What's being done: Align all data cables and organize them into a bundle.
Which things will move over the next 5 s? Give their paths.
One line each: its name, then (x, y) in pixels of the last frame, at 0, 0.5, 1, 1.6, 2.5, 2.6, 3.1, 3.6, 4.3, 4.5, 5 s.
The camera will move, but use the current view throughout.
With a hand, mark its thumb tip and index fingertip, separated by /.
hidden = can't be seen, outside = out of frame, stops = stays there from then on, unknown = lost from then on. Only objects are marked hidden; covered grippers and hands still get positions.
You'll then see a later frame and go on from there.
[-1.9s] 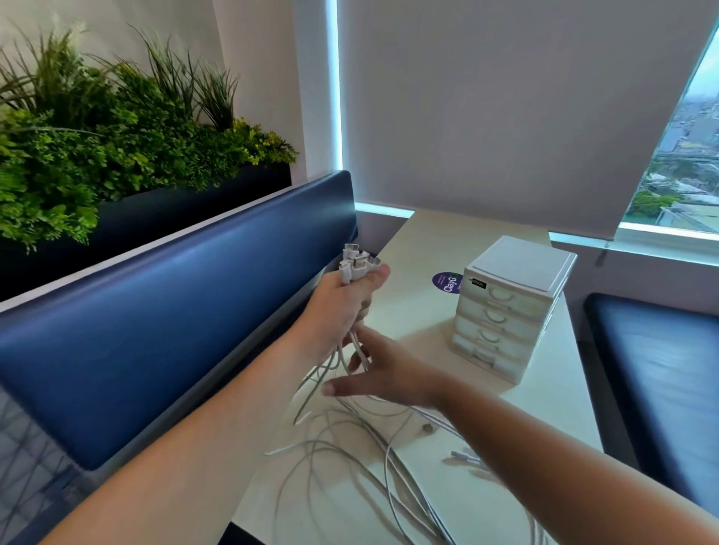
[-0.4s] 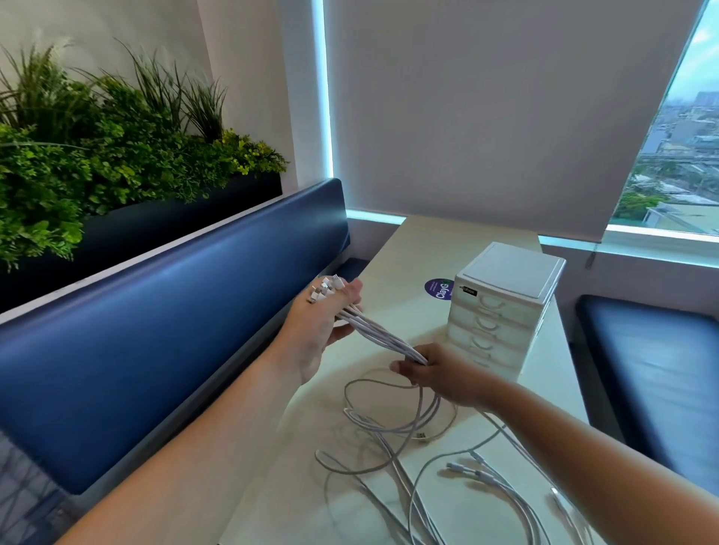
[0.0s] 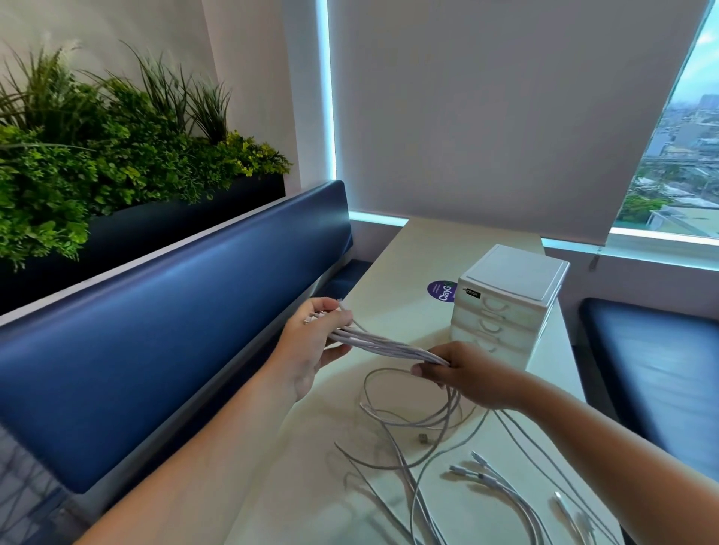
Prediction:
bundle of white data cables: (404, 352) (407, 361) (409, 371) (420, 349) (421, 302) (418, 301) (433, 308) (379, 362) (347, 356) (349, 355) (362, 338)
left hand: (351, 311)/(346, 306) (351, 316)/(343, 315) (347, 332)/(341, 331) (374, 363)/(366, 372) (386, 299)/(342, 324) (377, 294)/(336, 318) (314, 286)/(283, 319) (318, 333)/(296, 361) (338, 336)/(316, 370) (336, 345)/(324, 370) (354, 345)/(338, 357)
right hand: (410, 367)/(436, 382) (411, 379)/(442, 394) (411, 384)/(443, 404) (418, 355)/(455, 372) (438, 287)/(452, 284) (443, 293)/(454, 290) (488, 318)/(490, 318) (380, 388)/(377, 305) (331, 368)/(333, 371) (349, 358)/(365, 369) (375, 330)/(370, 335)

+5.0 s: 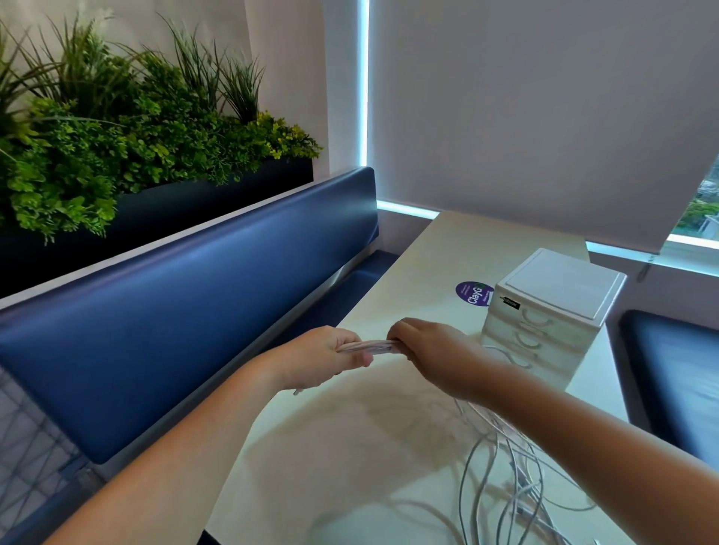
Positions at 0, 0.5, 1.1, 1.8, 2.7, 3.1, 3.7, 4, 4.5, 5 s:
bundle of white data cables: (384, 347) (399, 354) (413, 363) (417, 354) (413, 432) (407, 472) (358, 472) (362, 474) (369, 469) (388, 456)
left hand: (375, 355)/(357, 365) (387, 348)/(375, 371) (387, 336)/(376, 356) (386, 343)/(367, 365) (362, 428)/(323, 445) (354, 465)/(324, 474) (345, 474)/(321, 479) (344, 479)/(322, 475) (339, 461)/(319, 466) (324, 444)/(301, 456)
right hand: (400, 339)/(394, 345) (390, 358)/(403, 347) (411, 386)/(417, 382) (421, 353)/(433, 353) (418, 439)/(435, 444) (406, 481)/(416, 454) (362, 473)/(371, 465) (369, 475)/(387, 477) (374, 466)/(388, 465) (406, 463)/(425, 464)

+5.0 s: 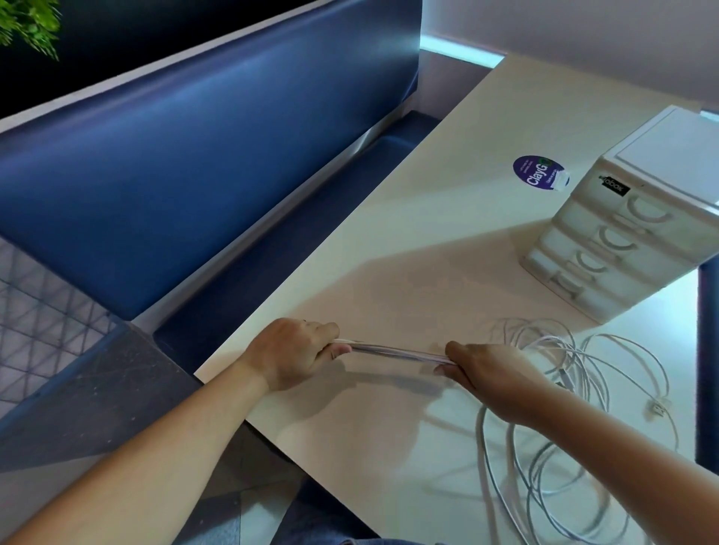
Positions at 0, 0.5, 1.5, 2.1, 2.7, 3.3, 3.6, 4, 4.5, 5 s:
bundle of white data cables: (418, 356) (430, 337) (444, 333) (455, 293) (467, 292) (464, 296) (462, 297) (475, 291) (489, 269) (494, 261)
left hand: (346, 338)/(320, 344) (339, 335)/(311, 333) (451, 342)/(414, 342) (383, 268)/(338, 282) (375, 267)/(329, 279) (370, 278)/(324, 293) (377, 300)/(338, 308) (430, 319)/(424, 272) (479, 258)/(435, 274) (462, 237)/(413, 251)
right hand: (439, 367)/(457, 366) (462, 345)/(482, 346) (447, 340)/(468, 333) (483, 312)/(496, 312) (498, 306)/(518, 319) (501, 307)/(513, 322) (505, 306)/(526, 326) (502, 299)/(524, 322) (490, 280)/(499, 280) (505, 277)/(497, 289)

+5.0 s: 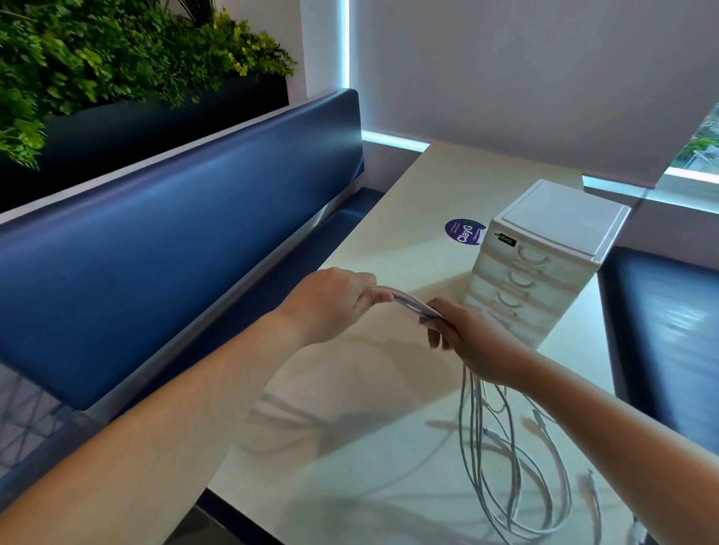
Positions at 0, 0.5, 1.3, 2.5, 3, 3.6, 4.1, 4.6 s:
bundle of white data cables: (418, 306) (416, 304) (422, 288) (424, 291) (422, 293) (414, 289) (420, 279) (424, 286)
left hand: (389, 288)/(353, 304) (373, 277)/(337, 295) (351, 249)/(316, 268) (360, 252)/(324, 278) (366, 253)/(331, 280) (364, 248)/(326, 274) (369, 247)/(334, 274) (363, 254)/(327, 279)
right hand: (430, 317)/(426, 328) (437, 321)/(434, 335) (456, 312)/(464, 327) (452, 310)/(459, 314) (442, 317)/(446, 321) (459, 293)/(453, 298) (421, 330)/(446, 305) (439, 316)/(444, 326)

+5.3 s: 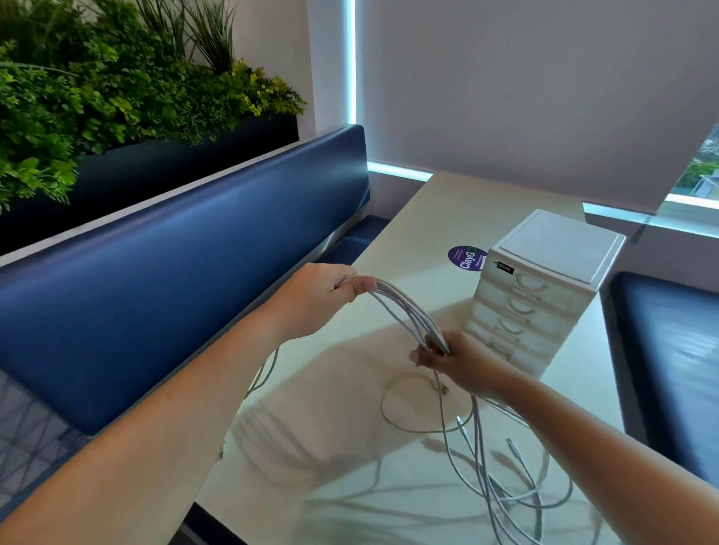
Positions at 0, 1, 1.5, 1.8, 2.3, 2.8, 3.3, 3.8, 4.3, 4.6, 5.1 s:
bundle of white data cables: (416, 317) (406, 327) (402, 327) (400, 321) (399, 315) (387, 324) (380, 319) (383, 320) (402, 322) (434, 312) (459, 313)
left hand: (373, 274)/(341, 299) (378, 294)/(329, 314) (385, 305)/(337, 326) (370, 292)/(324, 312) (350, 301)/(303, 316) (360, 304)/(310, 315) (344, 295)/(294, 307) (342, 316)/(304, 327) (365, 333)/(368, 316) (453, 320)/(425, 330) (444, 292)/(390, 299)
right hand: (407, 355)/(426, 362) (426, 330)/(435, 361) (418, 313)/(431, 351) (417, 339)/(441, 345) (450, 325)/(474, 344) (404, 346)/(404, 329) (408, 341)/(419, 352) (437, 329)/(444, 356) (450, 325)/(460, 353) (445, 310)/(456, 339) (464, 338)/(483, 353)

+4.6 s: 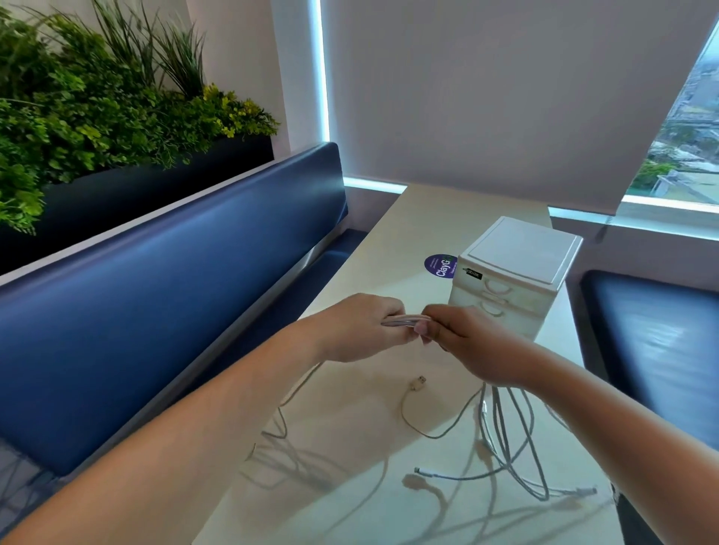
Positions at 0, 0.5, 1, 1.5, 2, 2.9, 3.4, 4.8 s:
bundle of white data cables: (404, 320) (427, 319) (409, 290) (409, 291) (448, 299) (414, 285) (411, 289) (451, 324)
left hand: (423, 327)/(398, 338) (411, 300)/(361, 310) (393, 274)/(345, 296) (399, 297)/(394, 312) (441, 284)/(395, 306) (381, 246)/(340, 272) (367, 259)/(331, 285) (461, 297)/(422, 332)
right hand: (414, 318)/(427, 344) (435, 344)/(454, 357) (432, 296)/(447, 335) (434, 295)/(460, 325) (431, 306)/(453, 324) (450, 311)/(465, 346) (462, 307)/(484, 345) (447, 300)/(442, 338)

